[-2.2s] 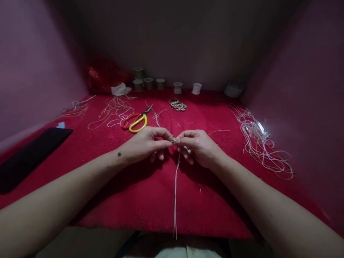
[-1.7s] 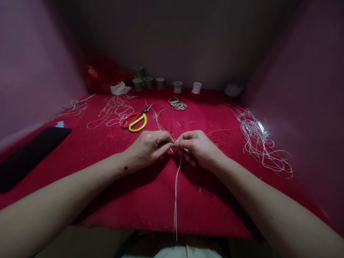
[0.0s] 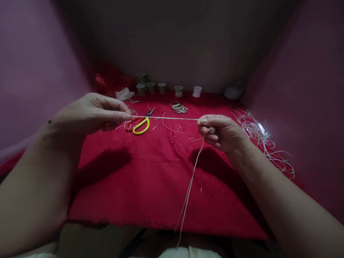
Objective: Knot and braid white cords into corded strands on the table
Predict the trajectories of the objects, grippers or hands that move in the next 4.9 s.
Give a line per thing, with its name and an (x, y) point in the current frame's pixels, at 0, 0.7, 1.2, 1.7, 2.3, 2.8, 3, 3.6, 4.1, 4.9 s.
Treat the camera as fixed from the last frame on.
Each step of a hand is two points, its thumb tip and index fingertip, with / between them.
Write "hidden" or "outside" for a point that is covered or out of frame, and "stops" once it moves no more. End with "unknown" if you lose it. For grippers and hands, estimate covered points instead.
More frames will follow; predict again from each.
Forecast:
white and tan cord bundle with green knot: (198, 121) (250, 62) hidden hidden hidden hidden hidden hidden hidden hidden
left hand: (131, 119)/(129, 122) (145, 172)/(145, 175) (171, 229)/(172, 220) (159, 231)/(162, 219) (157, 224)/(160, 214) stops
right hand: (202, 125)/(201, 126) (251, 63)/(248, 54) unknown

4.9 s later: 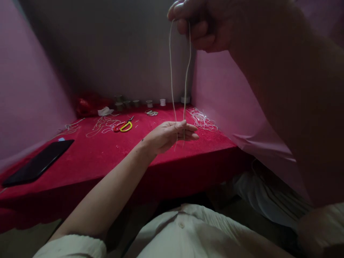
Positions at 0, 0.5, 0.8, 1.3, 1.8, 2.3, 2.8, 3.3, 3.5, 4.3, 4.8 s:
white and tan cord bundle with green knot: (175, 20) (175, 35) (175, 39) (174, 45) (174, 39) (172, 34) (170, 34) (167, 41) (171, 65) (161, 106) (156, 113)
left hand: (187, 122)/(197, 130) (183, 132)/(191, 136) (181, 132)/(189, 136) (175, 132)/(183, 137) (176, 138)/(182, 143) (174, 140)/(182, 145) (173, 147)/(180, 152) (171, 156)/(177, 164) (159, 187)/(168, 179) (160, 110)/(160, 116) (154, 111)/(155, 115)
right hand: (175, 20)/(176, 17) (175, 35)/(175, 27) (174, 38)/(172, 28) (175, 46)/(171, 42) (177, 40)/(172, 39) (175, 33)/(173, 34) (172, 33)/(168, 33) (171, 39)/(163, 38) (172, 64)/(163, 62) (160, 103)/(156, 104) (157, 109)/(153, 109)

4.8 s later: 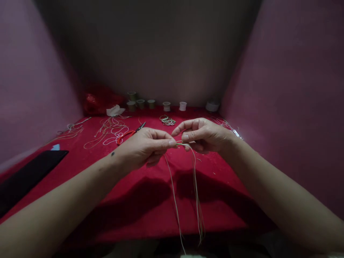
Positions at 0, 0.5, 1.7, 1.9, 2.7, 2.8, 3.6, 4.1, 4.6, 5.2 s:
white and tan cord bundle with green knot: (179, 144) (178, 155) (178, 148) (177, 148) (176, 147) (176, 147) (175, 147) stops
left hand: (177, 142)/(176, 147) (175, 155)/(171, 157) (179, 147)/(175, 152) (178, 147)/(174, 152) (176, 152)/(175, 151) (175, 151)/(174, 152) (174, 147)/(172, 152) (172, 147)/(171, 149) (174, 148)/(175, 151) (173, 145)/(172, 149)
right hand: (182, 139)/(174, 135) (192, 135)/(186, 134) (179, 148)/(182, 152) (178, 147)/(182, 152) (179, 145)/(182, 153) (178, 146)/(181, 153) (181, 148)/(181, 150) (181, 147)/(180, 149) (178, 144)/(178, 148) (178, 146)/(180, 152)

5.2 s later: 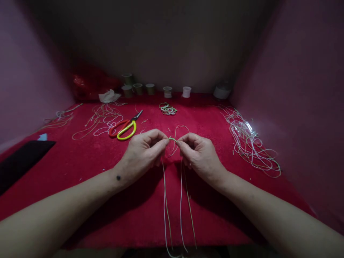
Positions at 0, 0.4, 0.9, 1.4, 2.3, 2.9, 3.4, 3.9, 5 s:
white and tan cord bundle with green knot: (173, 140) (173, 140) (175, 141) (176, 142) (176, 144) (176, 143) (177, 141) (176, 147) (176, 148)
left hand: (170, 141)/(168, 145) (168, 142)/(168, 143) (173, 144)/(172, 147) (177, 146)/(176, 149) (177, 145)/(173, 148) (178, 144)/(172, 147) (178, 145)/(173, 140) (174, 147)/(177, 146) (175, 146)/(176, 145)
right hand: (177, 142)/(178, 149) (180, 143)/(179, 149) (178, 141)/(179, 148) (176, 144)/(175, 150) (178, 143)/(178, 150) (178, 145)/(178, 148) (178, 142)/(180, 146) (174, 150)/(177, 154) (176, 148)/(177, 155)

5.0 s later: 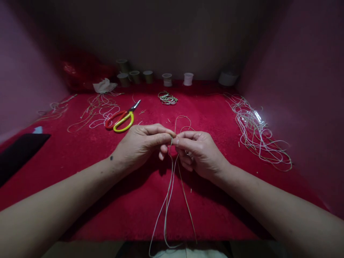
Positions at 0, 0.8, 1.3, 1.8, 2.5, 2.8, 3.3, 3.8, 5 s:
white and tan cord bundle with green knot: (174, 140) (174, 141) (173, 142) (173, 142) (174, 138) (176, 136) (178, 139) (177, 138) (168, 169)
left hand: (173, 138)/(175, 137) (173, 141)/(175, 141) (172, 141)/(174, 140) (173, 139)/(175, 140) (173, 139)/(175, 139) (167, 134)/(172, 125) (168, 137)/(170, 139) (162, 137)/(166, 135) (169, 133)/(168, 138)
right hand: (174, 141)/(176, 147) (173, 144)/(168, 150) (171, 146)/(173, 149) (172, 145)/(168, 149) (174, 144)/(177, 146) (178, 141)/(180, 143) (179, 144)/(184, 145) (180, 142)/(185, 143) (172, 172)/(175, 172)

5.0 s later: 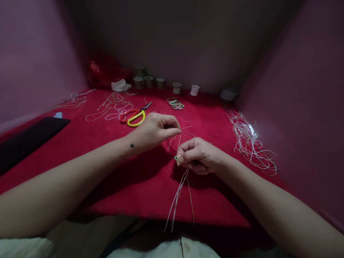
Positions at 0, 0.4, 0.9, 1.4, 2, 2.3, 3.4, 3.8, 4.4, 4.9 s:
white and tan cord bundle with green knot: (177, 158) (183, 169) (188, 131) (190, 128) (186, 132) (186, 133) (185, 133) (186, 132) (188, 129) (187, 131)
left hand: (180, 130)/(179, 134) (193, 149)/(190, 152) (165, 179)/(168, 188) unknown
right hand: (180, 161)/(182, 161) (177, 159)/(186, 163) (188, 135)/(189, 137) (190, 132)/(192, 135) (187, 134)/(189, 139) (186, 136)/(189, 141) (185, 136)/(188, 140) (188, 131)/(190, 137) (190, 131)/(192, 133) (188, 132)/(191, 138)

